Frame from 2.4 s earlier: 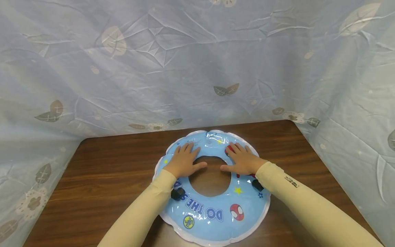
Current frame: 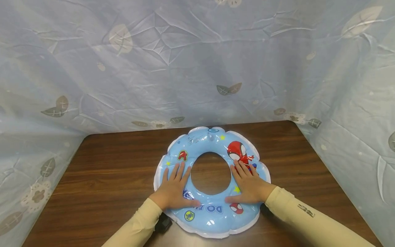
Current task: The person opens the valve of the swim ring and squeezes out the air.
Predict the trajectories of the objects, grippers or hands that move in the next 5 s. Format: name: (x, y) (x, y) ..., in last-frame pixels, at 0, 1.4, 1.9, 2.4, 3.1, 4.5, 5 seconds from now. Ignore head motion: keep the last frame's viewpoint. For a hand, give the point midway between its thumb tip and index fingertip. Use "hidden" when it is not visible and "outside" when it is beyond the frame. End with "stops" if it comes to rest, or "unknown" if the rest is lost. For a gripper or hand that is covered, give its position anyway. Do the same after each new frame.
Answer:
left hand: (195, 183) (199, 197) (199, 197) (199, 184) (205, 156) (204, 157) (196, 176)

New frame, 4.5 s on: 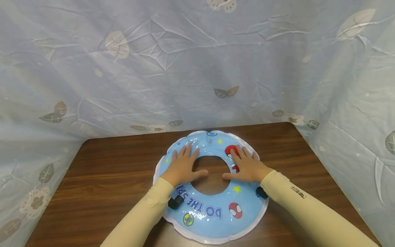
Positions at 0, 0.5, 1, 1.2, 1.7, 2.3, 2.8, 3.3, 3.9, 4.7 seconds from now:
left hand: (202, 160) (195, 180) (192, 183) unknown
right hand: (226, 162) (231, 179) stops

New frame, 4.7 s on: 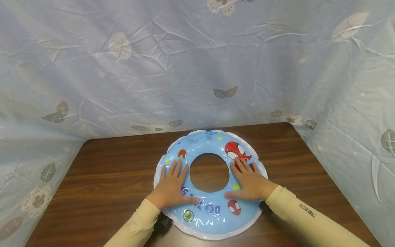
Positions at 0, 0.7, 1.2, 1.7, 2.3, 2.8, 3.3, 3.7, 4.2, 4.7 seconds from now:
left hand: (193, 181) (193, 180) (193, 181) (193, 181) (193, 181) (193, 180) (194, 172) (199, 164) (200, 163) unknown

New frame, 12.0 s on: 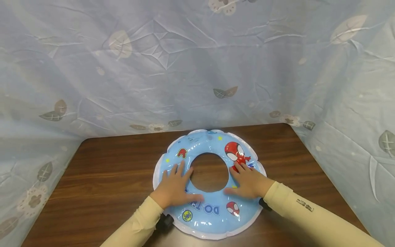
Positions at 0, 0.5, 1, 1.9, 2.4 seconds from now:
left hand: (197, 180) (204, 153) unknown
right hand: (226, 178) (218, 154) (214, 155) (217, 155) (226, 175)

